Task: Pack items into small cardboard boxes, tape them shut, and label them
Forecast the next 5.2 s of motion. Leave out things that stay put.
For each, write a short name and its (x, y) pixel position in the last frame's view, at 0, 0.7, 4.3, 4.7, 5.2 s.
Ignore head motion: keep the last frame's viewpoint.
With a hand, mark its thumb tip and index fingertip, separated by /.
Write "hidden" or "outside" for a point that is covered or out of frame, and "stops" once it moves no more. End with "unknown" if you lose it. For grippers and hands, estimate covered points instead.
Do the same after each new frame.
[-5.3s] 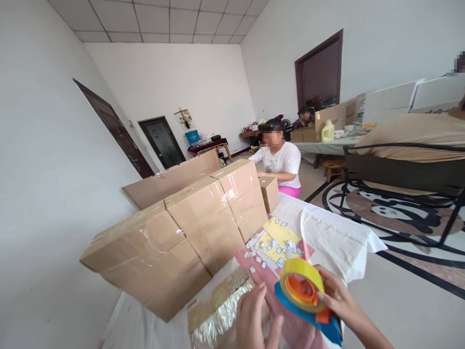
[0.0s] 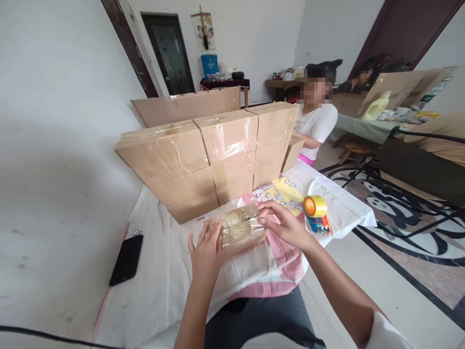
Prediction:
left hand: (217, 237)/(221, 224) (221, 240)/(223, 229) (252, 237)/(257, 220) stops
right hand: (261, 220)/(257, 210) (247, 213)/(245, 203) (289, 174)/(290, 175) (276, 200)/(276, 197) (279, 200)/(278, 203)

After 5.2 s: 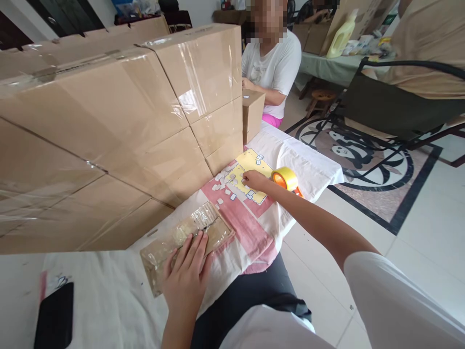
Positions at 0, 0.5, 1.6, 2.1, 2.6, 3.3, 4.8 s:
small flat cardboard box with tape: (186, 244) (189, 247) (197, 243) (196, 245) (190, 247) (189, 248) (198, 243)
small white label sticker: hidden hidden (242, 209) hidden hidden hidden (234, 225)
left hand: (210, 251)/(207, 234) (210, 256)/(209, 239) (210, 257)/(213, 239) (212, 256)/(213, 239) (212, 256)/(212, 239) (210, 258)/(211, 241) (211, 260)/(212, 243)
right hand: (246, 181)/(246, 185) (246, 181)/(246, 184) (245, 205)/(243, 209) (248, 181)/(249, 178) unknown

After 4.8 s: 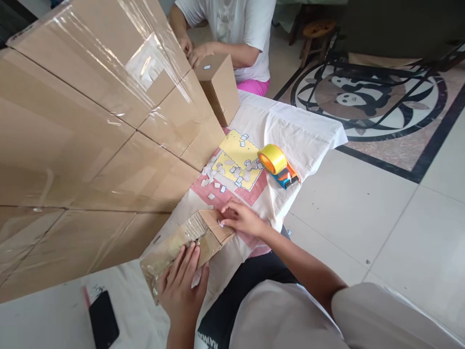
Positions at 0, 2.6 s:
left hand: (204, 262)/(199, 248) (33, 244)/(45, 241)
right hand: (220, 225)/(220, 218) (105, 320)/(113, 313)

